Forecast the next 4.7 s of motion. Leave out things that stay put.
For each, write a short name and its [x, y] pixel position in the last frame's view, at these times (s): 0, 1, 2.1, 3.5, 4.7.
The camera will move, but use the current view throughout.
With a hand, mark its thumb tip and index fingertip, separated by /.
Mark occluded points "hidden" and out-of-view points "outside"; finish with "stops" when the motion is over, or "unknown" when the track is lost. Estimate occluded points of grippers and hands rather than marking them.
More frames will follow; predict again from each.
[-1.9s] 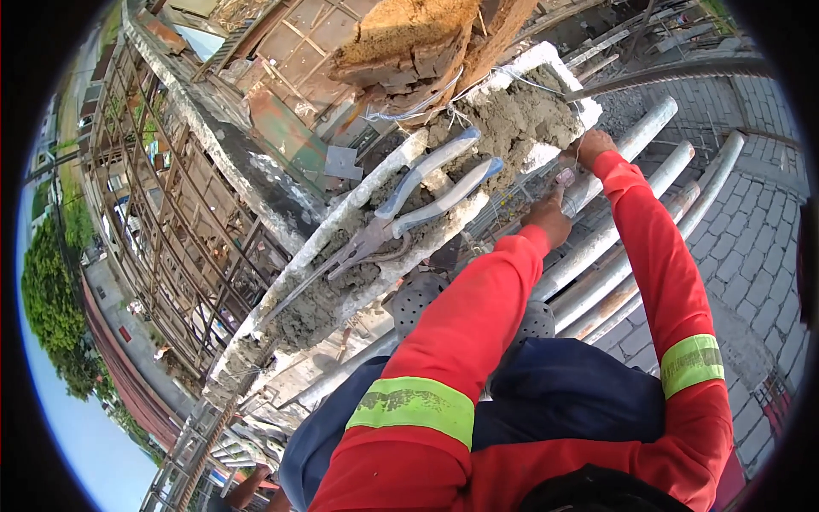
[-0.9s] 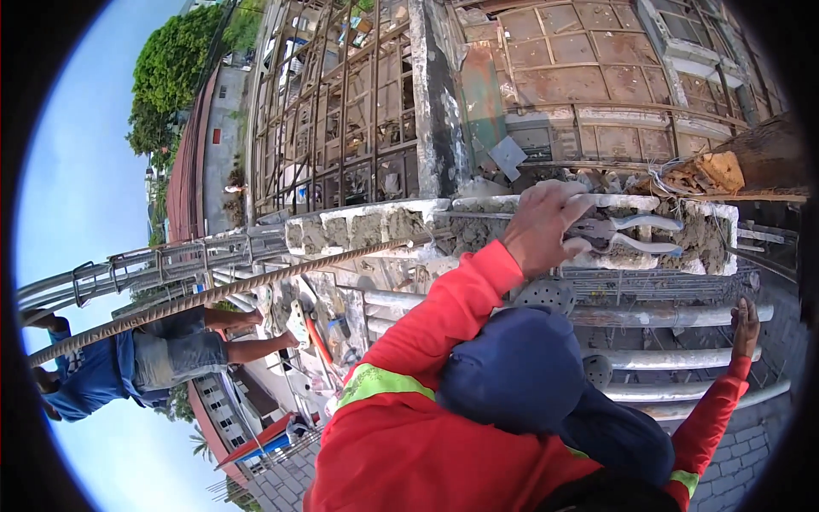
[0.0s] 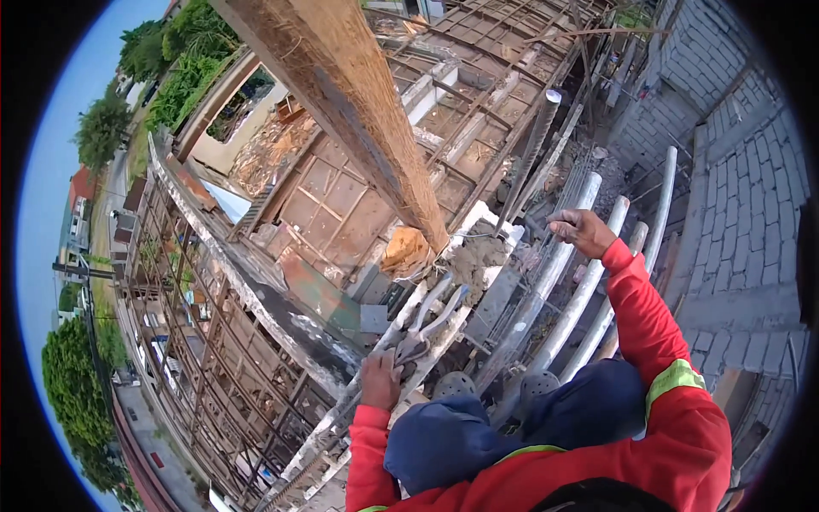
blue-handled snips bunched with a thin metal rod: [412, 343] [399, 332] hidden hidden [359, 505]
left hand: [397, 366]/[392, 346] [393, 351]/[384, 323] unknown
right hand: [552, 224]/[550, 226] [462, 317]/[435, 297] outside unknown

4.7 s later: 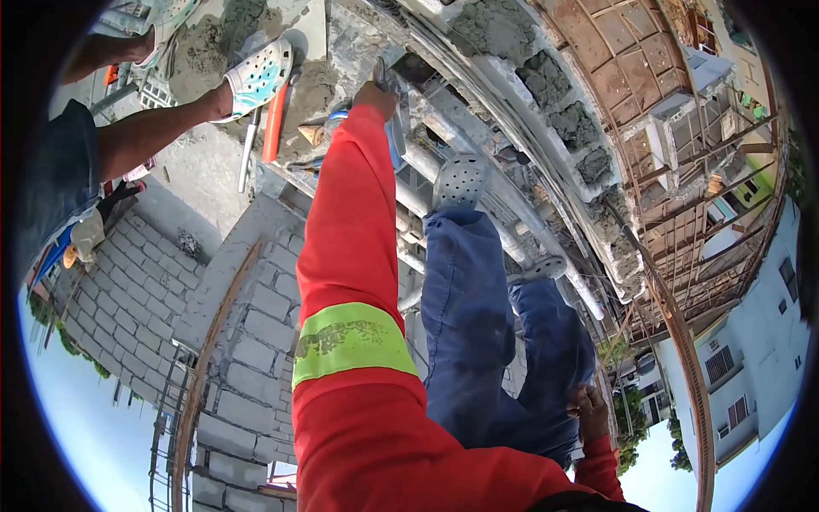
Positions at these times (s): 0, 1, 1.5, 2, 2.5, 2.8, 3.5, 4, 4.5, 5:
blue-handled snips bunched with a thin metal rod: [388, 90] [365, 92] stops
brass plumb bob with string: [311, 133] [311, 133] [377, 297] outside hidden hidden outside outside [678, 479] hidden
left hand: [396, 95]/[380, 93] [351, 165]/[349, 166] [370, 318]/[379, 314] outside outside [544, 508]/[544, 494] outside outside/[336, 505] outside unknown
right hand: [583, 391]/[578, 386] [563, 379]/[557, 377] [552, 380]/[548, 371] [442, 476]/[417, 451] unknown

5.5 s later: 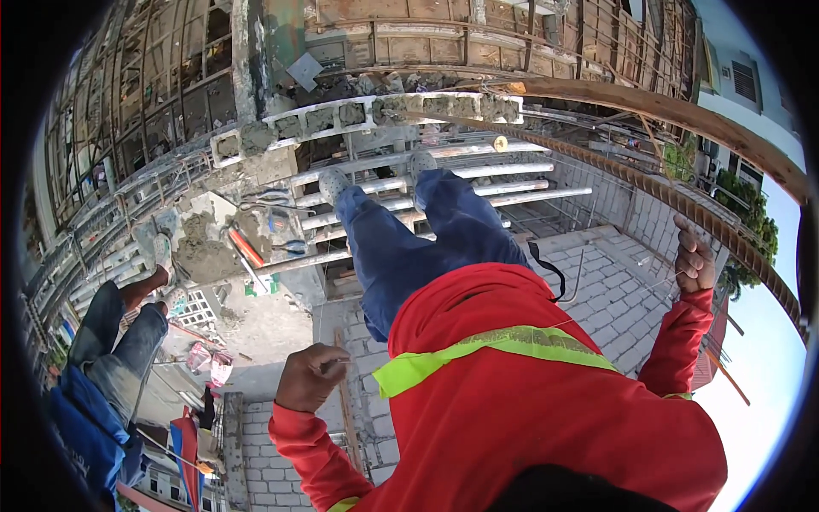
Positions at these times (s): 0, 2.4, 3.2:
brass plumb bob with string: [500, 143] [578, 171] [518, 110]
left hand: [345, 367]/[346, 358] [468, 237]/[464, 174] [459, 200]/[476, 156]

